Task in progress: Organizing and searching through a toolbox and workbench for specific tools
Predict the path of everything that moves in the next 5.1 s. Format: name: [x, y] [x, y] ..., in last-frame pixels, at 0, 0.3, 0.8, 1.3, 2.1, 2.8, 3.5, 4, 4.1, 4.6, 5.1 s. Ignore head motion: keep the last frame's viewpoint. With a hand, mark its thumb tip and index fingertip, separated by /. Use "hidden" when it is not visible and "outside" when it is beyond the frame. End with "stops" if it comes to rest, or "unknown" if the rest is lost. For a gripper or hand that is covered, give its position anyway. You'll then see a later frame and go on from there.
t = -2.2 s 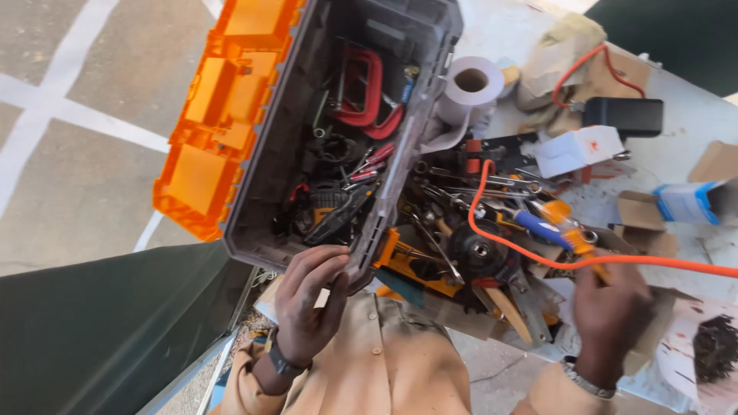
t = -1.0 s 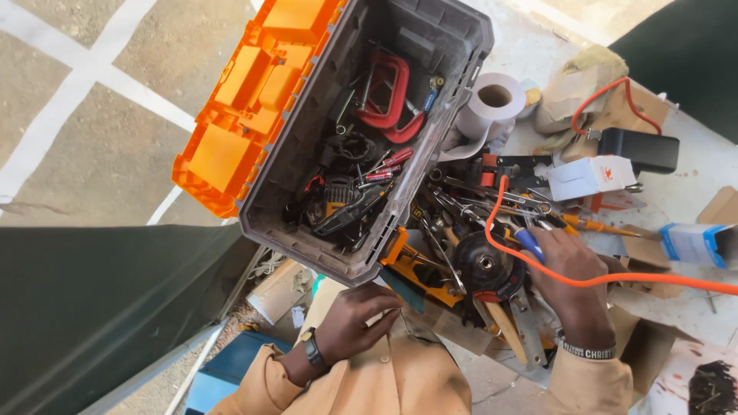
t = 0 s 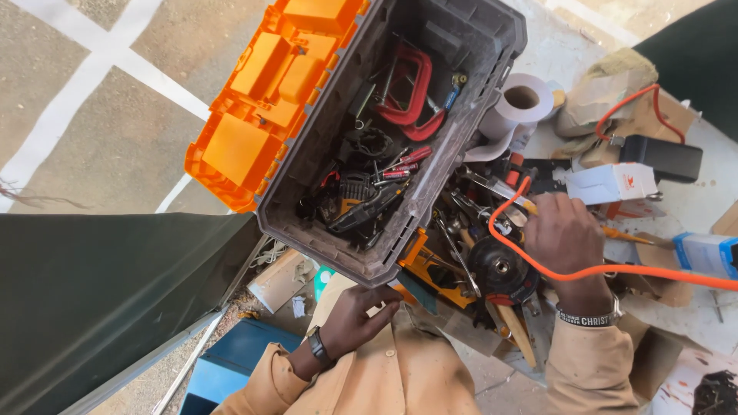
bunch of long chrome wrenches: [498, 188] [488, 197] [486, 206] [457, 249] [443, 113] [432, 120] stops
stack of black grinding discs: [502, 266] [502, 266] [502, 266] [502, 266] [502, 266] [509, 267] [468, 287] [331, 184] [336, 175] [428, 76] [433, 59]
slim dark tool with blue tip: hidden hidden hidden hidden hidden hidden hidden hidden hidden [493, 268] [530, 292]
left hand: [396, 302]/[403, 298] [404, 294]/[411, 299] [425, 328]/[431, 321] [477, 319]/[479, 262] [444, 131]/[431, 122] [471, 248]/[474, 217] [461, 292]/[461, 268] [334, 192]/[315, 154] [340, 192]/[346, 159] [426, 82]/[427, 73] [416, 119]/[444, 75]
right hand: [538, 220]/[540, 211] [491, 220]/[509, 216] [501, 226]/[499, 204] [438, 303]/[449, 265] [453, 344]/[452, 317] [514, 272]/[563, 259] [452, 336]/[444, 321] [499, 298]/[510, 274] [504, 296]/[513, 277] [503, 287]/[513, 282] [533, 310]/[538, 304]

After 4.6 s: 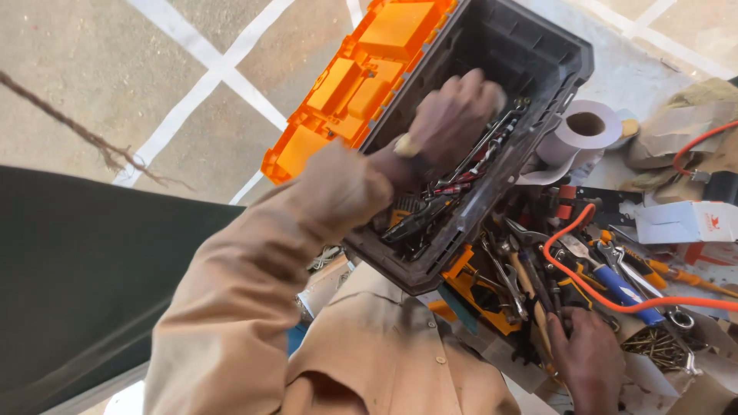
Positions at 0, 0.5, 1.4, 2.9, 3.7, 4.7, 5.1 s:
stack of black grinding discs: [487, 98] [486, 84] [468, 95] stops
slim dark tool with blue tip: [542, 294] [582, 321] [467, 301] [443, 172] stops
silver combination wrench: hidden hidden [531, 285] [454, 238] [437, 195] stops
dark steel socket wrench: hidden hidden hidden hidden [502, 277] [452, 113] [453, 139]
left hand: [485, 104]/[486, 95] [472, 138]/[504, 98] [461, 316]/[467, 317] [476, 245]/[477, 253] [438, 206]/[445, 188] [447, 134]/[429, 134] [446, 157]/[440, 145]
right hand: [552, 317]/[564, 314] [584, 344]/[590, 340] [458, 337]/[453, 315] [460, 310]/[449, 287] [506, 297]/[512, 291] [469, 325]/[468, 297] [577, 306]/[583, 276]

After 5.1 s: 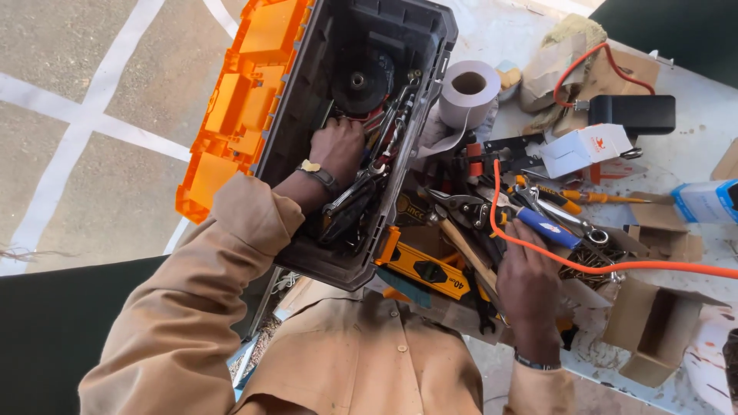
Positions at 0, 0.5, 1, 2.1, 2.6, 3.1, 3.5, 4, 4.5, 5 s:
dark steel socket wrench: [362, 127] [342, 141] stops
tin snips with yellow-black handles: [484, 219] [478, 219] [436, 266] [428, 264] [448, 263] [434, 256] [435, 253] [433, 256] [416, 265] [424, 272]
left hand: [360, 146]/[351, 136] [339, 174]/[330, 150] [432, 304]/[433, 253] [414, 286]/[411, 264] [414, 269]/[411, 243] [418, 271]/[413, 254] [414, 279]/[417, 266] [419, 287]/[419, 274] [406, 276]/[406, 255] [418, 295]/[417, 262]
right hand: [511, 252]/[508, 224] [509, 263]/[504, 219] [426, 307]/[463, 270] [414, 333]/[413, 313] [414, 308]/[423, 312] [408, 309]/[418, 315] [418, 313]/[414, 304] [423, 309]/[415, 292] [406, 343]/[389, 276] [411, 318]/[429, 275]

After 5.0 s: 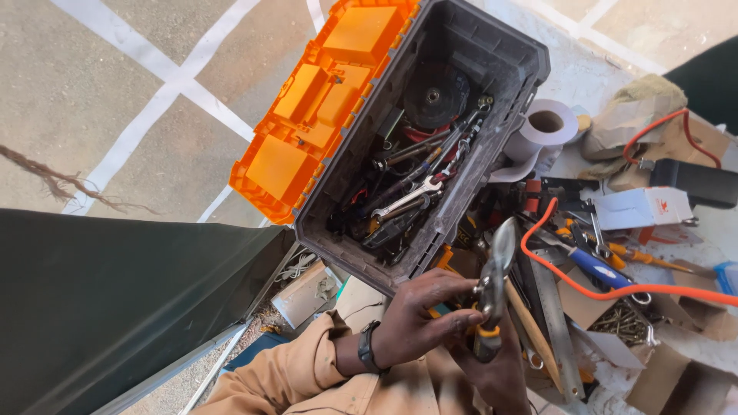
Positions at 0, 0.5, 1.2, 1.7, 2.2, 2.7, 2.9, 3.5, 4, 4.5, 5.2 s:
tin snips with yellow-black handles: [489, 297] [479, 299] [475, 319] [484, 333] [482, 339] [492, 325] [496, 323] [499, 318] [481, 312] [489, 319] [516, 383]
left hand: [478, 318]/[480, 286] [467, 322]/[477, 310] [467, 356]/[477, 301] [468, 340]/[480, 315] [476, 333]/[477, 331] [486, 337]/[473, 316] [492, 340]/[477, 303] [494, 344]/[490, 281] [488, 334]/[479, 274] [472, 328]/[478, 282] [497, 306]/[511, 299]
right hand: [446, 337]/[471, 299] [516, 309]/[525, 295] [482, 327]/[498, 302] [470, 341]/[494, 303] [467, 344]/[482, 311] [462, 353]/[466, 361] [467, 355]/[468, 364] [460, 359]/[465, 366] [460, 357]/[463, 353] [461, 359]/[463, 359] [496, 400]/[492, 358]

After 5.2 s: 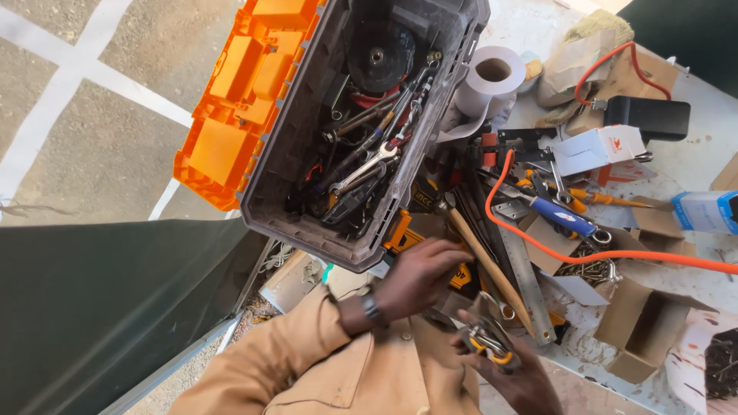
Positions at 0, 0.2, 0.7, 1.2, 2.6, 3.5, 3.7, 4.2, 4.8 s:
tin snips with yellow-black handles: [487, 338] [500, 338] [482, 328] [366, 143] [381, 129] [370, 141] stops
yellow spirit level: [444, 265] [444, 265] [444, 265] [444, 265] [444, 265] [426, 255] [425, 256] [445, 262] [474, 301]
left hand: [460, 266]/[472, 257] [488, 236]/[499, 228] [462, 260]/[503, 243] [382, 187]/[362, 121] [364, 228]/[371, 210] [349, 106]/[364, 77] [364, 110]/[369, 107] [340, 173]/[341, 151] [383, 329]/[410, 225]
right hand: [467, 358]/[462, 317] [488, 368]/[473, 351] [472, 361]/[466, 352] [377, 351]/[370, 289] [473, 274]/[475, 267] [434, 266]/[450, 228] [431, 270]/[442, 237] [454, 283]/[457, 246] [432, 327]/[437, 271]

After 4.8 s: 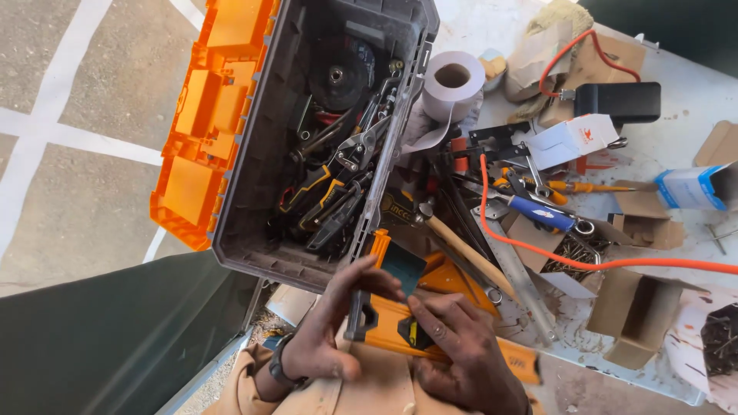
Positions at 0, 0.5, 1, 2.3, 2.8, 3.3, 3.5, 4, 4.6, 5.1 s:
yellow spirit level: [436, 338] [244, 249] [320, 141] [622, 390] [637, 269] [640, 280] stops
wooden-handled ball-peen hammer: [468, 251] [468, 251] [468, 251] [468, 251] [468, 251] [461, 254] [466, 273] [439, 301] [274, 174] [349, 185]
left hand: [347, 375]/[375, 258] [155, 231]/[268, 237] [365, 45]/[338, 42] [444, 328]/[446, 298] [424, 281]/[428, 257] [400, 304]/[394, 266] [393, 307]/[388, 271] [422, 363]/[442, 297] [311, 125]/[292, 136] [369, 176]/[358, 137]
right hand: [412, 353]/[411, 297] [391, 348]/[381, 304] [360, 355]/[342, 326] [633, 404]/[620, 392] [624, 324]/[676, 309] [458, 258]/[453, 231] [454, 261]/[452, 243] [450, 305]/[454, 267] [402, 316]/[392, 287] [462, 248]/[470, 224]

